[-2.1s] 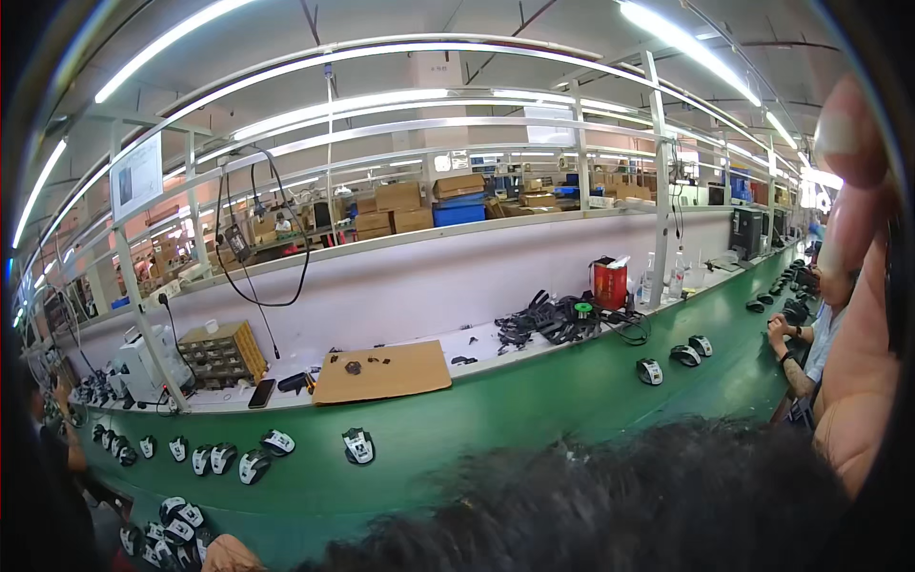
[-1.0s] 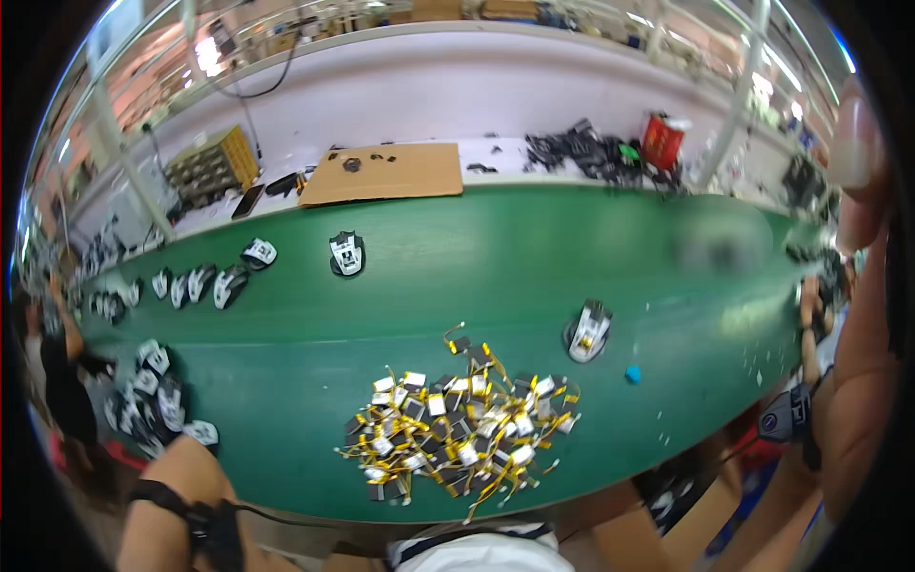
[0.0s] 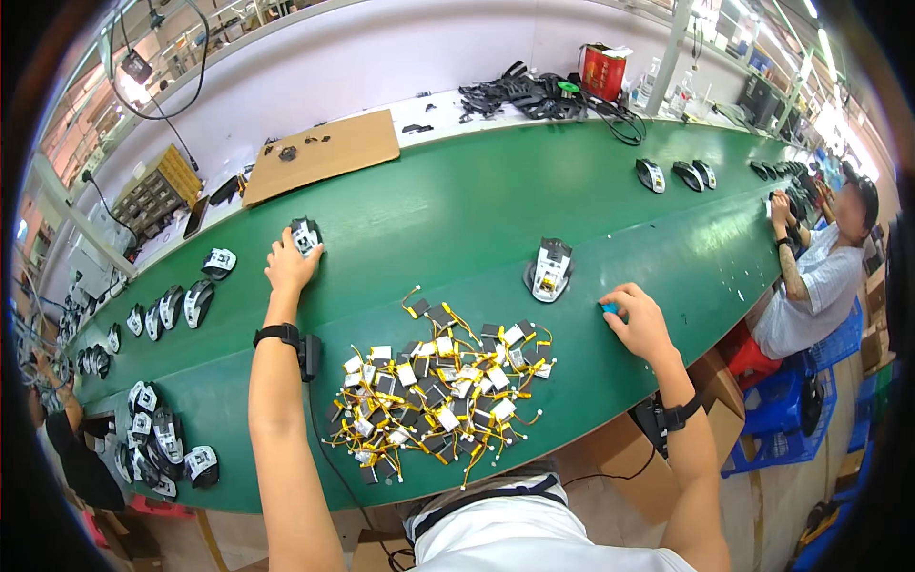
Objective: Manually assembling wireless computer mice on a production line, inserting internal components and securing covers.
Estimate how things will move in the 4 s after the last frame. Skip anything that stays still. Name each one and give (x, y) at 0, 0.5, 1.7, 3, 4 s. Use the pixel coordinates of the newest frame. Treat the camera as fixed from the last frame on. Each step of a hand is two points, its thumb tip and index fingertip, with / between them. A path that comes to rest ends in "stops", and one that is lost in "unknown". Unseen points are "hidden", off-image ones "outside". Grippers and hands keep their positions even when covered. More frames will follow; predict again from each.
black and silver mouse: (305, 236) (307, 235) (339, 290) (396, 346) (357, 327)
black and silver mouse: (549, 269) (541, 264) (595, 187) stops
small battery with wire leads: hidden hidden (404, 290) (428, 321) (438, 335)
left hand: (321, 250)/(287, 227) (325, 247)/(298, 220) (320, 275)/(340, 266) (368, 352)/(400, 309) (354, 319)/(368, 301)
right hand: (609, 318)/(607, 306) (542, 284)/(531, 237) (413, 291)/(415, 286) (431, 311)/(419, 295) (429, 329)/(431, 320)

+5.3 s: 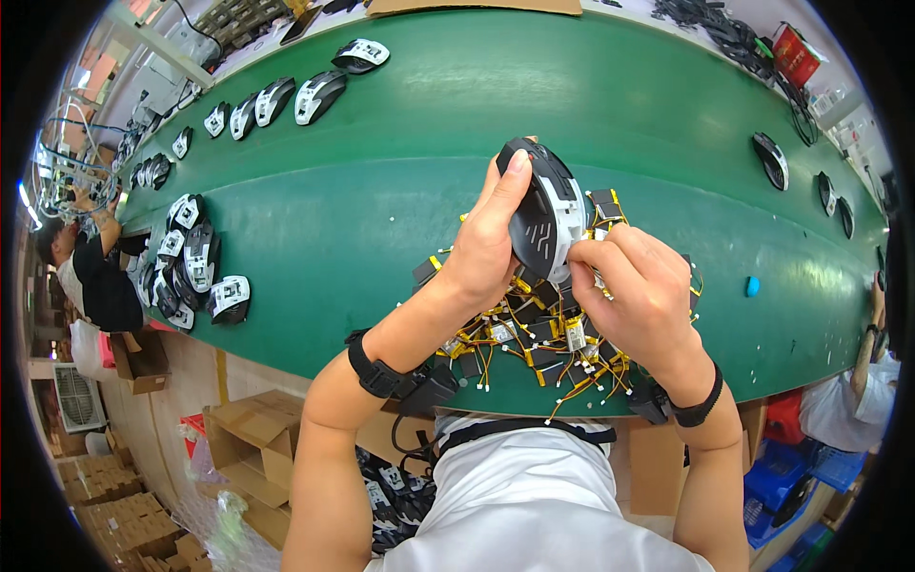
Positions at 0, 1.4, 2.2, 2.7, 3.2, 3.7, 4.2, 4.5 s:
black and silver mouse: (543, 212) (518, 186) (509, 216) (520, 224) (475, 188) (506, 201) (523, 208) (485, 196)
small battery with wire leads: hidden hidden hidden hidden (575, 295) (598, 203) (552, 231) (518, 252)
left hand: (513, 154)/(549, 146) (439, 179)/(482, 95) (442, 207)/(473, 117) (459, 230)/(480, 127) (392, 175)/(445, 101) (444, 171)/(481, 135) (459, 163)/(517, 149) (439, 154)/(497, 132)
right hand: (583, 263)/(587, 259) (567, 264)/(549, 253) (534, 269)/(504, 251) (545, 277)/(517, 265) (546, 317)/(524, 257) (594, 227)/(599, 186) (562, 271)/(547, 225) (519, 279)/(526, 242)

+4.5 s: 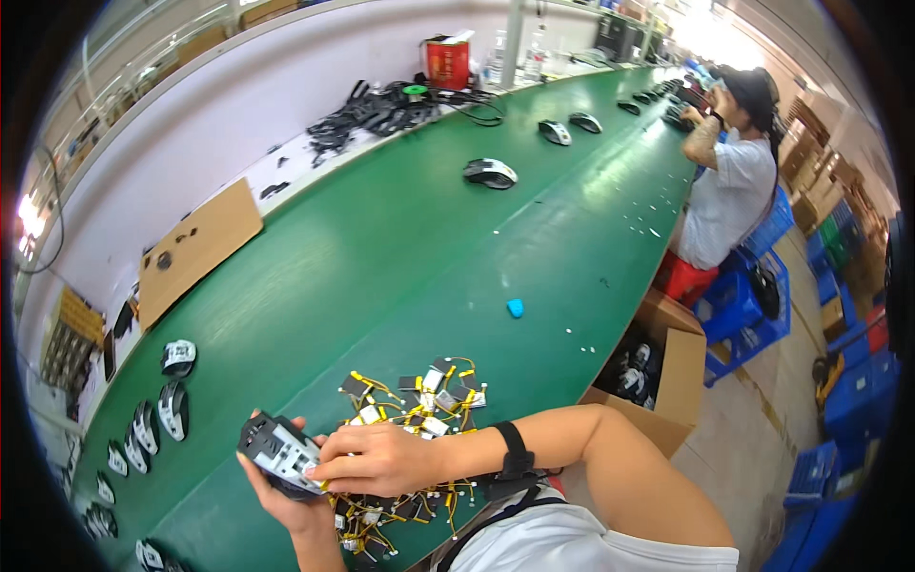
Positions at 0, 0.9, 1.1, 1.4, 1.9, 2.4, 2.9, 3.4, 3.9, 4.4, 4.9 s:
black and silver mouse: (283, 456) (294, 462) (294, 458) (280, 464) (242, 487) (229, 525) (250, 501) (264, 461) (276, 376) (287, 374) (287, 374)
black and silver mouse: (179, 357) (179, 357) (179, 357) (179, 357) (179, 357) (179, 357) (179, 357) (179, 357) (179, 357) (201, 334) (249, 338)
small battery with wire leads: (320, 479) (326, 476) (322, 471) (316, 464) (302, 477) (287, 492) (275, 503) (271, 479) (276, 393) (287, 386) (287, 386)
left hand: (240, 454)/(257, 412) (237, 466)/(251, 414) (239, 458)/(252, 415) (238, 485)/(234, 433) (257, 447)/(271, 405) (247, 432)/(266, 407) (256, 423)/(294, 397) (276, 386)/(281, 378) (286, 329)/(263, 315) (240, 329)/(213, 314) (284, 323)/(238, 314)
right hand: (338, 490)/(316, 473) (342, 491)/(338, 477) (345, 479)/(341, 467) (329, 481)/(330, 468) (374, 472)/(333, 455) (368, 469)/(315, 456) (357, 452)/(322, 463) (375, 412)/(361, 407) (382, 381)/(365, 360) (383, 389)/(375, 375) (373, 384)/(370, 378)

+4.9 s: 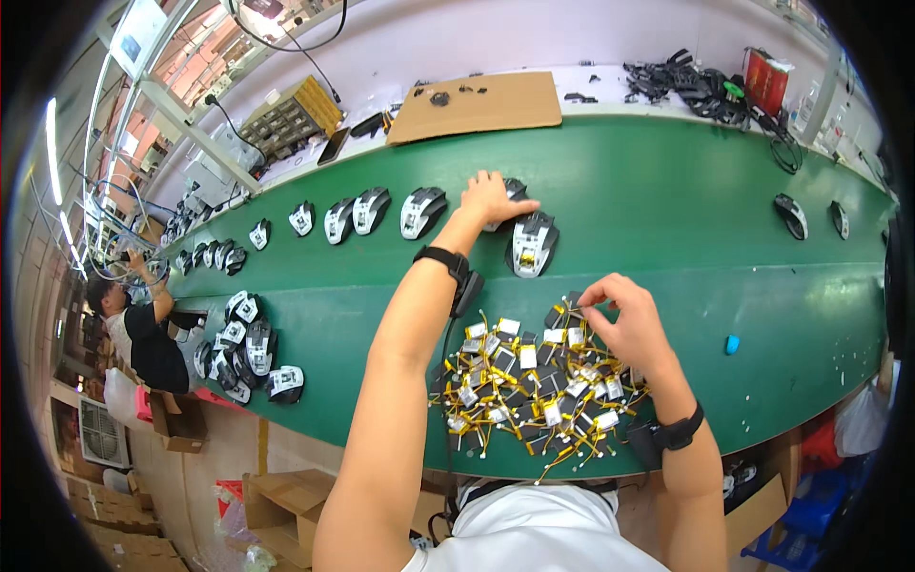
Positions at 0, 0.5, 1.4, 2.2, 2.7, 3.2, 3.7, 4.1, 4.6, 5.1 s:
black and silver mouse: (502, 200) (504, 221) (463, 313) (498, 333) (495, 334) (488, 342) (482, 340) (481, 332) (489, 325) (492, 342)
small battery with wire leads: (575, 303) (576, 302) (548, 336) hidden hidden hidden hidden hidden hidden hidden
left hand: (534, 209)/(492, 176) (501, 182)/(496, 182) (470, 299)/(508, 281) (496, 299)/(530, 303) (475, 295)/(524, 300) (474, 302)/(522, 311) (479, 289)/(526, 301) (498, 348)/(532, 287) (521, 346)/(532, 299) (514, 389)/(500, 289)
right hand: (591, 310)/(592, 303) (604, 281)/(609, 266) (557, 338)/(569, 314) (554, 371)/(538, 353) (553, 361)/(542, 342) (533, 387)/(528, 367) (528, 380)/(535, 363) (536, 385)/(550, 364) (537, 370)/(560, 334) (530, 397)/(549, 311)

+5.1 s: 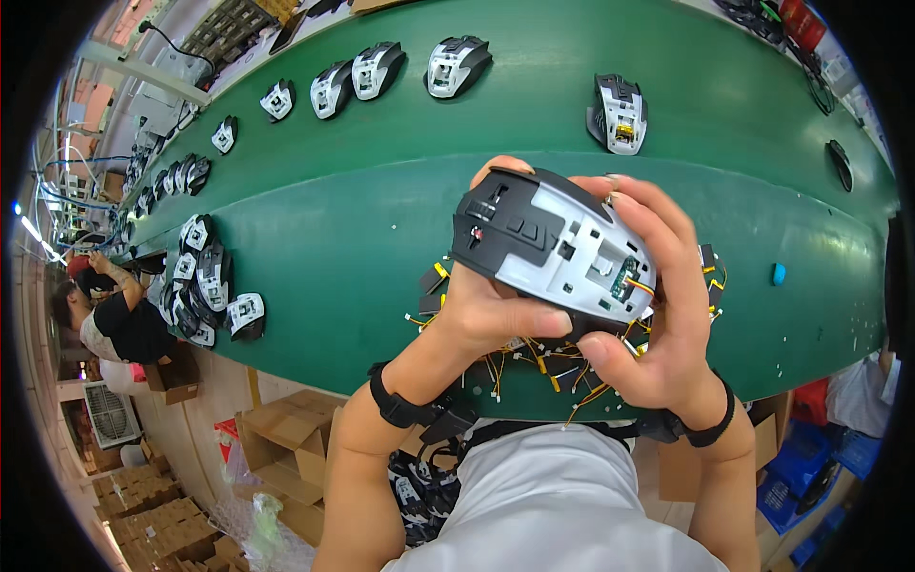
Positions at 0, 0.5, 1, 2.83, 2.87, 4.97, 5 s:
black and silver mouse: (553, 250) (557, 259) (516, 230) (567, 213) (560, 219) (541, 234) (540, 231)
left hand: (571, 326)/(534, 160) (571, 368)/(546, 176) (525, 296)/(513, 121) (529, 240)/(532, 146) (533, 239)/(538, 148) (582, 251)/(560, 151) (588, 267)/(557, 147)
right hand: (583, 330)/(626, 198) (598, 345)/(620, 207) (622, 304)/(623, 232) (641, 247)/(646, 201) (637, 254)/(647, 202) (638, 268)/(643, 254) (639, 262)/(645, 248)

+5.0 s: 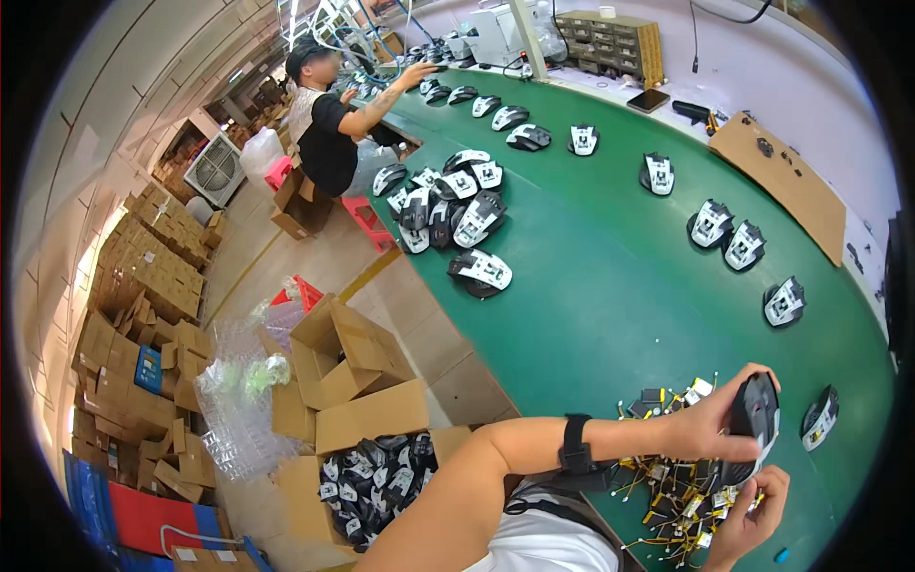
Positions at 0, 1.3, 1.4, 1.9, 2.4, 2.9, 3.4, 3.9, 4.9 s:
black and silver mouse: (752, 425) (761, 434) (772, 443) (818, 384) (826, 382) stops
black and silver mouse: (783, 302) (783, 302) (783, 302) (783, 302) (816, 309) (785, 373) (761, 397) (761, 410) (759, 409)
left hand: (752, 458)/(777, 386) (782, 407)/(783, 405) (793, 396)/(780, 437) (834, 352)/(825, 332) (817, 318)/(796, 264) (768, 352)/(775, 343) (758, 397)/(776, 391) (756, 407)/(773, 410) (762, 372)/(771, 403)
right hand: (750, 478)/(759, 472) (763, 492)/(787, 470) (771, 489)/(798, 457) (737, 525)/(769, 498) (767, 444)/(774, 438) (770, 414)/(773, 411) (778, 427)/(780, 418) (778, 433)/(777, 437) (743, 461)/(752, 459)

